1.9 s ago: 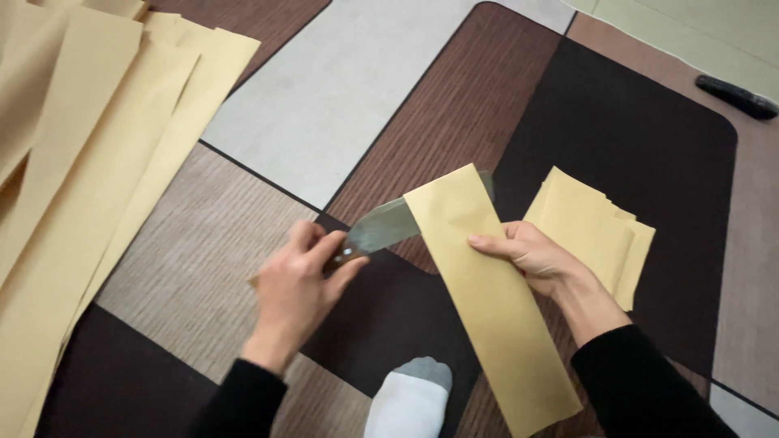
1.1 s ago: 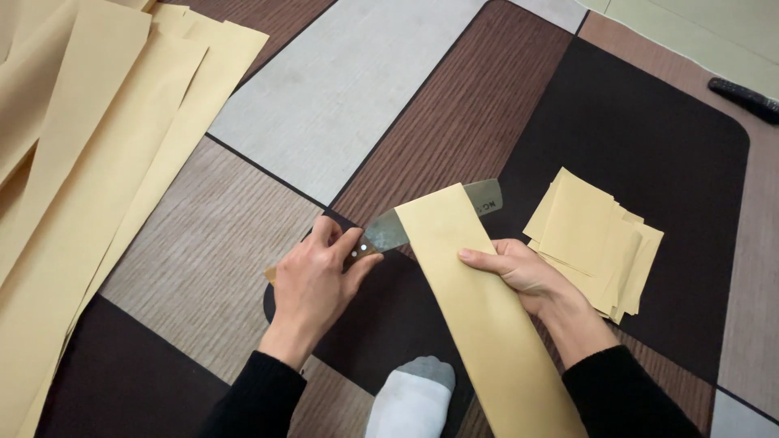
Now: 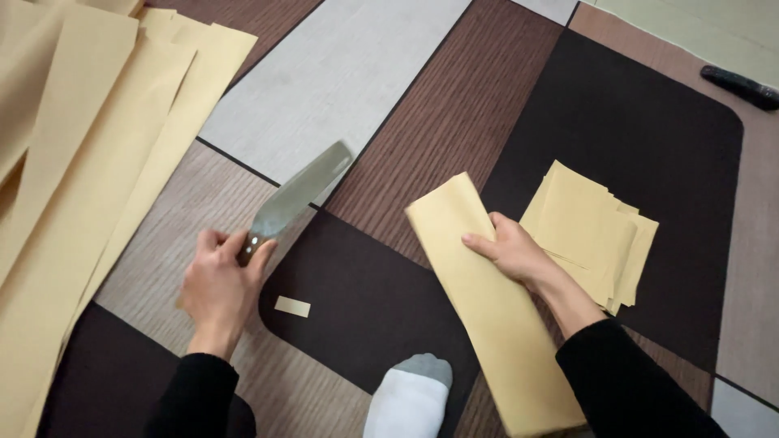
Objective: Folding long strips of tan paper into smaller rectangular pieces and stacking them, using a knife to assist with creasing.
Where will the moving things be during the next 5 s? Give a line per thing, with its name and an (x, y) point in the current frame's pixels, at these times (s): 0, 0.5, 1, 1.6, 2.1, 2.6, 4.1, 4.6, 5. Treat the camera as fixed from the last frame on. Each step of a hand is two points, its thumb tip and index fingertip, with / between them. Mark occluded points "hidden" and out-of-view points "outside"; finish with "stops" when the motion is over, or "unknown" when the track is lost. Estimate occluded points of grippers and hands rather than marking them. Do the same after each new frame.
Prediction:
tan paper strip: (493, 304) (430, 171) (379, 210) (369, 247) (408, 261) (419, 274) (414, 273) (421, 262) (418, 296)
left hand: (274, 249)/(251, 239) (358, 236)/(351, 218) (335, 203)/(335, 199) (292, 233)/(300, 244) (434, 311)/(436, 272) (385, 285)/(391, 246) (365, 274)/(378, 240) (377, 232)/(353, 203) (384, 252)/(381, 259)
right hand: (463, 240)/(474, 236) (453, 209)/(440, 177) (437, 265)/(485, 206) (465, 280)/(463, 277) (472, 271)/(446, 281) (454, 283)/(449, 283) (457, 285)/(451, 285) (466, 278)/(457, 279) (466, 293)/(450, 294)

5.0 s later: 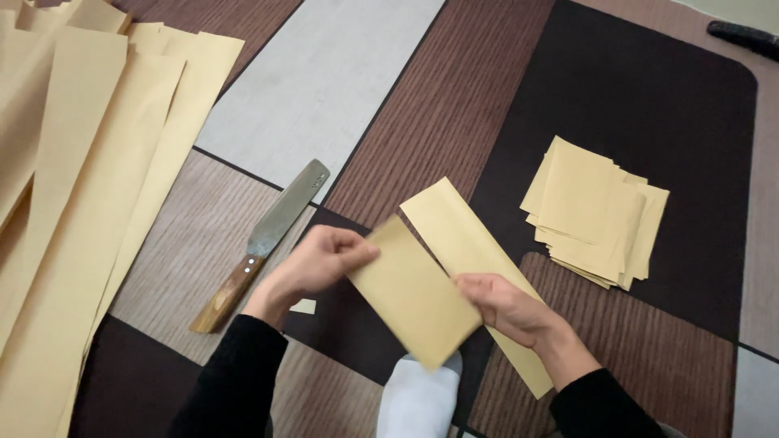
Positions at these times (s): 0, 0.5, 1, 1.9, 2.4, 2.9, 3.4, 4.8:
knife with wooden handle: (264, 240) (264, 240) (264, 240) (264, 240) (264, 240) (260, 239) (325, 255) (378, 243)
tan paper strip: (414, 293) (450, 277) (436, 246) (423, 291) (429, 303) (468, 260) (482, 251) (442, 275)
left hand: (373, 252)/(373, 260) (280, 256)/(258, 231) (455, 278)/(425, 251) (412, 234)/(408, 239) (409, 245)/(410, 249) (261, 275)/(237, 259) (310, 289)/(298, 265) (373, 265)/(361, 240)
right hand: (463, 286)/(448, 288) (468, 279)/(456, 282) (456, 278)/(459, 260) (440, 304)/(438, 298) (442, 308)/(447, 313) (487, 257)/(472, 262) (497, 257)/(484, 260) (455, 276)/(451, 282)

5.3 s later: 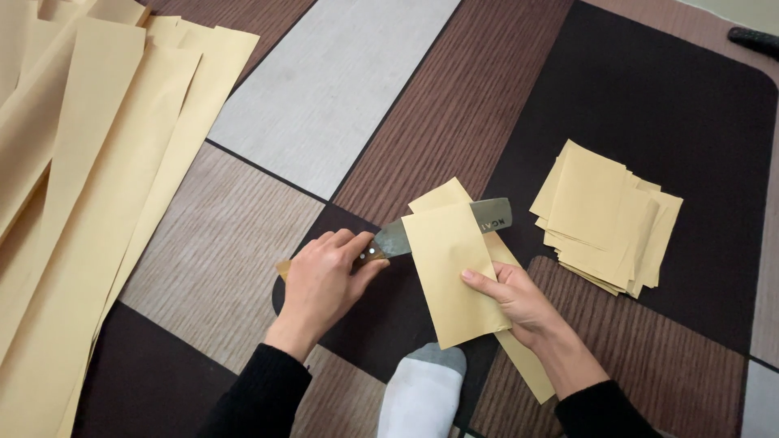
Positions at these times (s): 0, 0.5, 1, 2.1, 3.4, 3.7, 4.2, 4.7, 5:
knife with wooden handle: (389, 241) (377, 243) (380, 248) (277, 232) stops
tan paper strip: (454, 275) (459, 273) (444, 283) (455, 280) (557, 208) (599, 202) stops
tan paper strip: (502, 255) (502, 255) (502, 255) (502, 255) (502, 255) (502, 255) (479, 260) (393, 246) (407, 255)
left hand: (380, 265)/(369, 241) (358, 271)/(349, 244) (368, 272)/(360, 245) (366, 225)/(373, 229) (391, 268)/(396, 249) (401, 278)/(405, 261) (405, 272)/(402, 252) (321, 206)/(326, 211) (330, 228)/(342, 227)
right hand: (467, 274)/(464, 280) (477, 274)/(474, 279) (462, 283)/(460, 287) (469, 269)/(457, 274) (578, 237)/(578, 236) (608, 247)/(641, 242) (510, 264)/(506, 267) (476, 290)/(476, 282) (486, 263)/(482, 267)

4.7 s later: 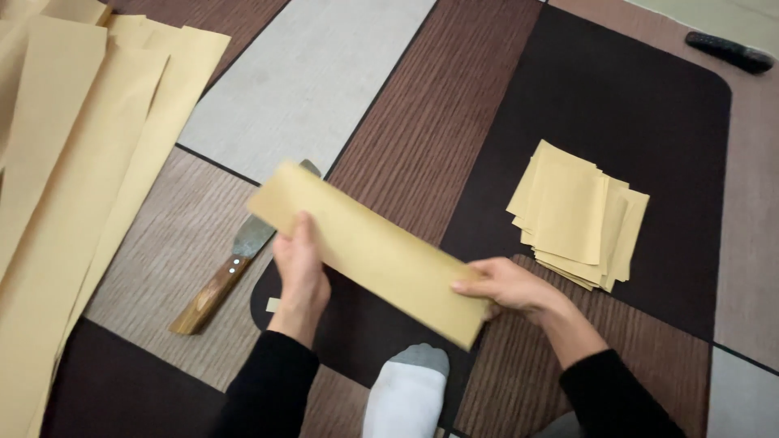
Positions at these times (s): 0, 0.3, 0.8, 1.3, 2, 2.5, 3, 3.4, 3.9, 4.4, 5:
tan paper strip: (371, 253) (383, 263) (434, 262) (440, 267) (435, 270) (433, 271) (431, 275) (432, 278) (428, 281) (426, 261) (435, 300)
left hand: (299, 209)/(305, 214) (310, 232)/(322, 230) (452, 315)/(430, 260) (386, 278)/(392, 244) (373, 283)/(377, 247) (374, 284)/(376, 248) (366, 272)/(375, 252) (367, 277)/(379, 245) (366, 286)/(377, 244) (369, 243)/(342, 214) (398, 255)/(399, 257)
right hand: (458, 290)/(458, 282) (467, 263)/(463, 266) (469, 258)/(448, 273) (457, 273)/(453, 276) (458, 272)/(453, 276) (458, 272)/(453, 277) (460, 274)/(457, 278) (461, 274)/(459, 277) (463, 274)/(459, 276) (461, 265)/(457, 268) (432, 303)/(432, 303)

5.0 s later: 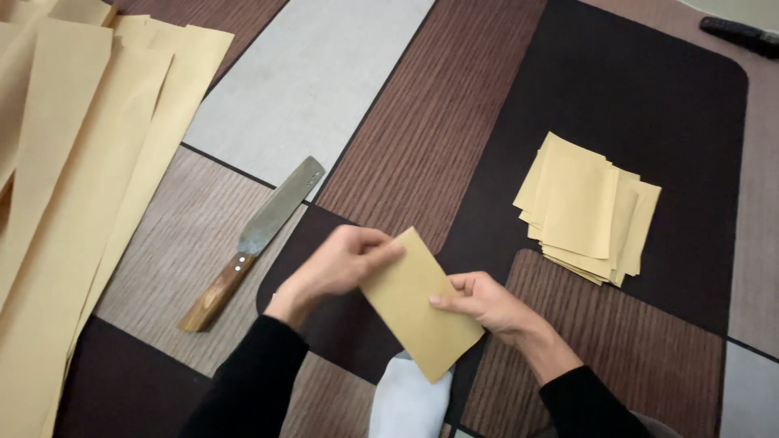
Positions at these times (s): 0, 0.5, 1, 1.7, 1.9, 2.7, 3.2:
knife with wooden handle: (254, 237) (257, 238) (315, 249) (322, 259) (347, 251) (371, 241) (347, 249)
tan paper strip: (420, 304) (463, 260) (475, 253) (464, 258) (446, 263) (437, 269) (446, 266)
left hand: (397, 255)/(398, 257) (260, 271)/(237, 260) (302, 282)/(290, 257) (306, 291)/(296, 270) (330, 284)/(321, 257) (357, 269)/(348, 242) (331, 282)/(321, 250)
right hand: (433, 304)/(433, 303) (479, 260)/(462, 260) (488, 255)/(477, 256) (479, 260)/(466, 260) (460, 262)/(458, 267) (448, 268)/(449, 271) (462, 262)/(462, 266)

